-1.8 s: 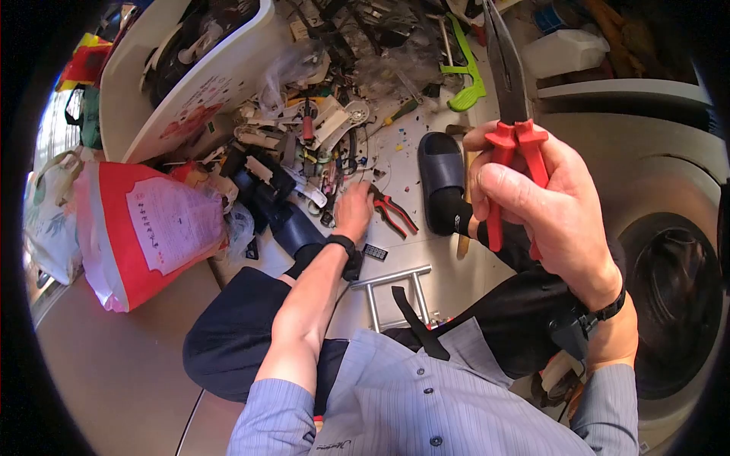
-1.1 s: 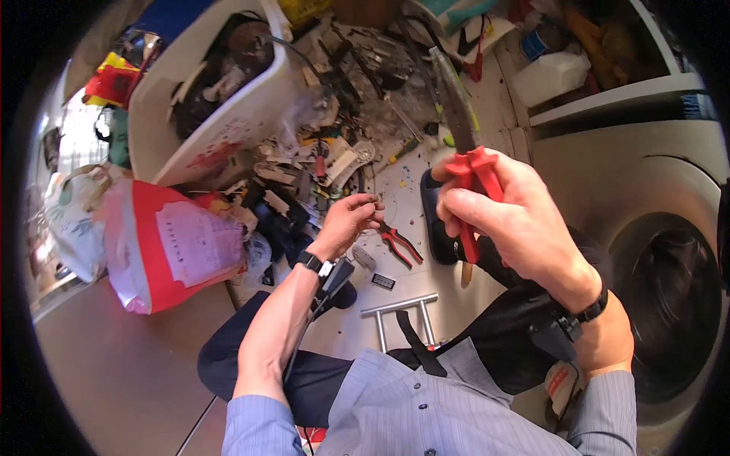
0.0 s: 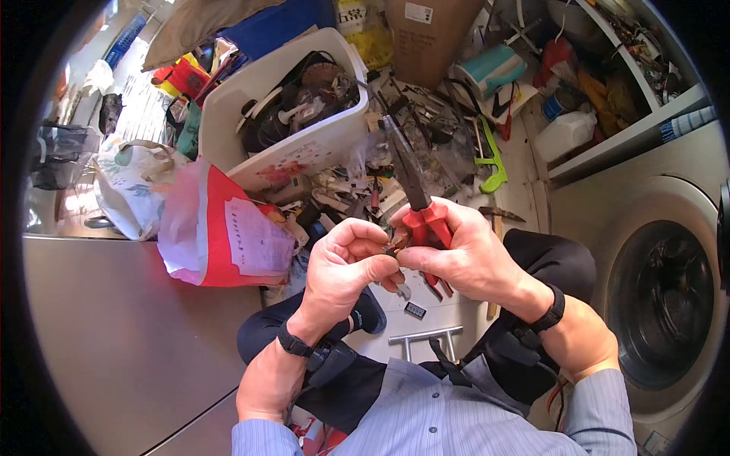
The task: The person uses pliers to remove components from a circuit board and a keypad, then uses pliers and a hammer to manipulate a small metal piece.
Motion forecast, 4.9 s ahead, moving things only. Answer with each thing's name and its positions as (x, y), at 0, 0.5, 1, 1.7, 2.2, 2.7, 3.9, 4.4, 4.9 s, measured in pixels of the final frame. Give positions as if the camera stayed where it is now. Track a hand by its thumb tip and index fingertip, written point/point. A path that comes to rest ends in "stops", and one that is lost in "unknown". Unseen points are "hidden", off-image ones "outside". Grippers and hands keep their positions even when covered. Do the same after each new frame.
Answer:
red-handled long-nose pliers: (422, 209) (417, 217) (423, 224) (438, 216) (435, 229) (431, 236) (504, 170) (462, 205) (436, 227)
small copper coil component: (395, 245) (399, 254) (408, 266) (405, 257) (398, 250) (409, 255) (397, 255) (402, 250) (405, 252)
small brown circuit board piece: (391, 249) (398, 257) (410, 271) (405, 260) (398, 253) (408, 256) (396, 256) (401, 252) (403, 254)
left hand: (389, 260)/(386, 239) (398, 266)/(396, 250) (397, 270)/(405, 256) (391, 256)/(406, 244) (386, 258)/(396, 241) (402, 264)/(409, 247) (384, 253)/(394, 244) (393, 250)/(399, 238) (401, 259)/(405, 245)
right hand: (403, 254)/(403, 226) (410, 256)/(411, 237) (416, 263)/(420, 247) (429, 247)/(429, 236) (418, 257)/(416, 254) (416, 259)/(425, 258) (476, 187)/(474, 195) (439, 231)/(433, 225) (419, 250)/(422, 250)

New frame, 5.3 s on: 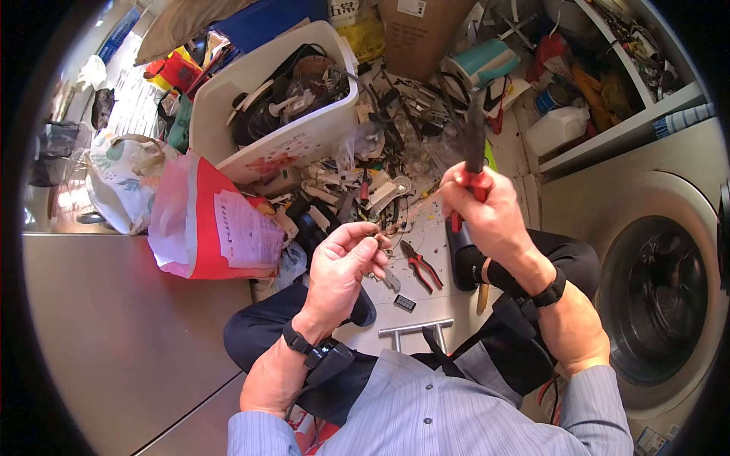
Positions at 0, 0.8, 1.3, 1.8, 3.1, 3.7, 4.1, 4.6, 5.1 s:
red-handled long-nose pliers: (474, 171) (426, 214) (422, 221) (439, 203) (435, 234) (429, 255) (426, 248) (434, 239) (430, 241)
small copper coil component: (380, 238) (397, 237) (399, 239) (386, 233) (380, 224) (377, 236) (375, 233) (381, 221) (383, 220)
small brown circuit board piece: (379, 239) (395, 239) (398, 242) (383, 234) (376, 225) (375, 236) (372, 227) (360, 230) (348, 232)
left hand: (371, 239)/(376, 226) (393, 246)/(395, 233) (395, 249)/(397, 235) (378, 235)/(384, 221) (374, 228)/(377, 213) (379, 245)/(378, 226) (367, 228)/(375, 217) (356, 223)/(368, 222) (340, 237)/(351, 217)
right hand: (443, 187)/(447, 191) (408, 239)/(412, 240) (408, 251)/(407, 247) (428, 236)/(417, 217) (453, 237)/(457, 228) (441, 263)/(445, 258) (441, 255)/(445, 249) (438, 245)/(446, 241) (433, 250)/(439, 247)

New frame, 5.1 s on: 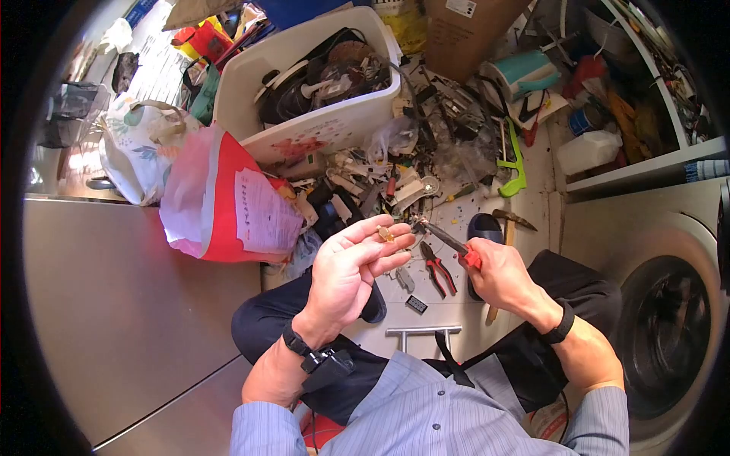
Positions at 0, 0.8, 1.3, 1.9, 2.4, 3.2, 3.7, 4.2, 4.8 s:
red-handled long-nose pliers: (464, 252) (471, 256) (484, 244) (482, 245) (482, 248) (530, 260) (533, 256) stops
small copper coil component: (419, 223) (424, 228) (443, 214) (437, 217) (435, 219) (491, 238) (505, 249) (512, 255) (511, 253)
small brown circuit board piece: (386, 234) (416, 243) (408, 243) (409, 242) (408, 244) (422, 176) (415, 156) hidden hidden
left hand: (377, 239)/(390, 218) (402, 244)/(412, 233) (404, 248)/(408, 221) (406, 249)/(413, 224) (403, 244)/(410, 226) (419, 174)/(417, 169) (412, 158)/(410, 157) (408, 159)/(407, 166) (410, 158)/(409, 163)
right hand: (466, 261)/(472, 259) (473, 266)/(481, 262) (486, 254)/(492, 253) (485, 255)/(491, 253) (488, 258)/(493, 255) (532, 270)/(534, 255) (531, 263)/(532, 247) (534, 266)/(536, 248) (533, 263)/(536, 243)

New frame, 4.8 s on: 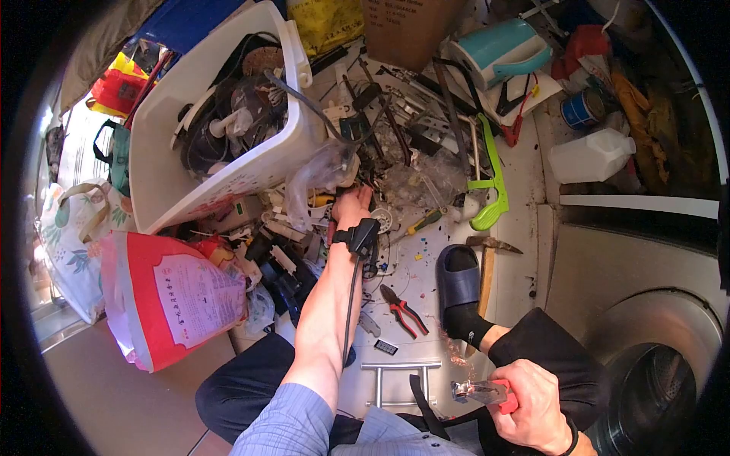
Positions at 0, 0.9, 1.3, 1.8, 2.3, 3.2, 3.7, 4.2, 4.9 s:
red-handled long-nose pliers: (497, 393) outside outside outside outside outside outside stops
small copper coil component: (461, 390) (497, 430) outside outside outside (403, 445) (429, 446) (425, 437) (415, 442)
left hand: (356, 186)/(358, 187) outside outside outside outside outside outside outside outside
right hand: (492, 397)/(497, 381) outside outside outside outside outside outside outside outside

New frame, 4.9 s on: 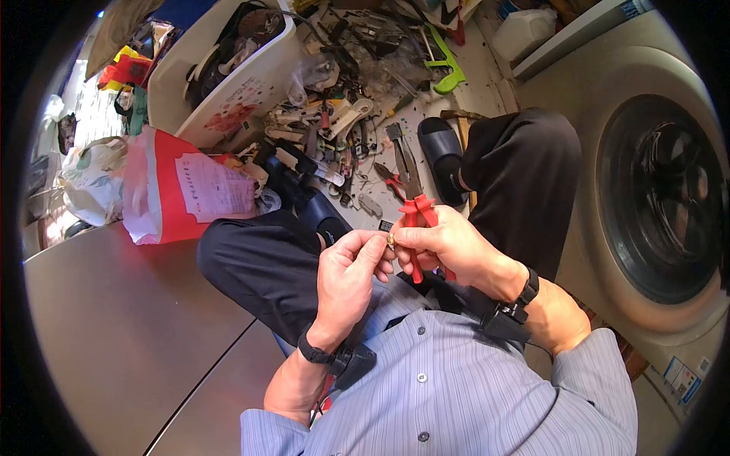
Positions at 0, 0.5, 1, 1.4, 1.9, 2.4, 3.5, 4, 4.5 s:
red-handled long-nose pliers: (414, 197) (419, 197) (413, 208) (417, 196) (419, 197) (420, 195) (432, 224) (447, 223) (466, 222)
right hand: (396, 234)/(399, 248) (397, 235)/(398, 244) (396, 241)/(398, 254) (396, 235)/(392, 240) (400, 235)/(400, 242) (400, 236)/(404, 245) (410, 262)/(414, 269) unknown

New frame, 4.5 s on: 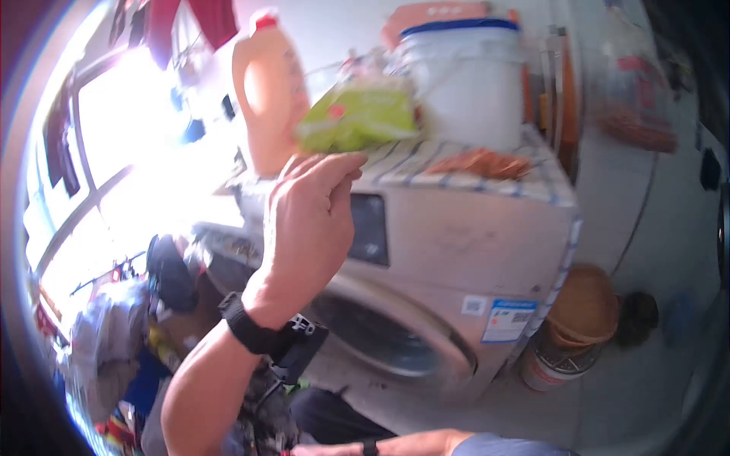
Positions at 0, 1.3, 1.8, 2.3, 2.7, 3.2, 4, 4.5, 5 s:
red-handled long-nose pliers: (285, 453) outside (257, 453) (258, 448) (266, 452) (259, 448) (246, 433) (242, 446) (243, 444)
small copper coil component: hidden (221, 453) (229, 455) outside outside outside (232, 454) (239, 452) (243, 452)
left hand: (326, 194)/(339, 175) outside/(213, 450) outside/(224, 451) outside/(232, 453) outside/(236, 455) outside/(231, 455) (223, 455)/(237, 453) (239, 453)/(245, 451) (246, 454)/(247, 452)
right hand: outside outside (262, 455)/(261, 453) (264, 443)/(259, 440) (271, 449)/(269, 447) (266, 444)/(260, 441) (249, 448)/(253, 447) (243, 450)/(240, 446) (246, 450)/(244, 446)

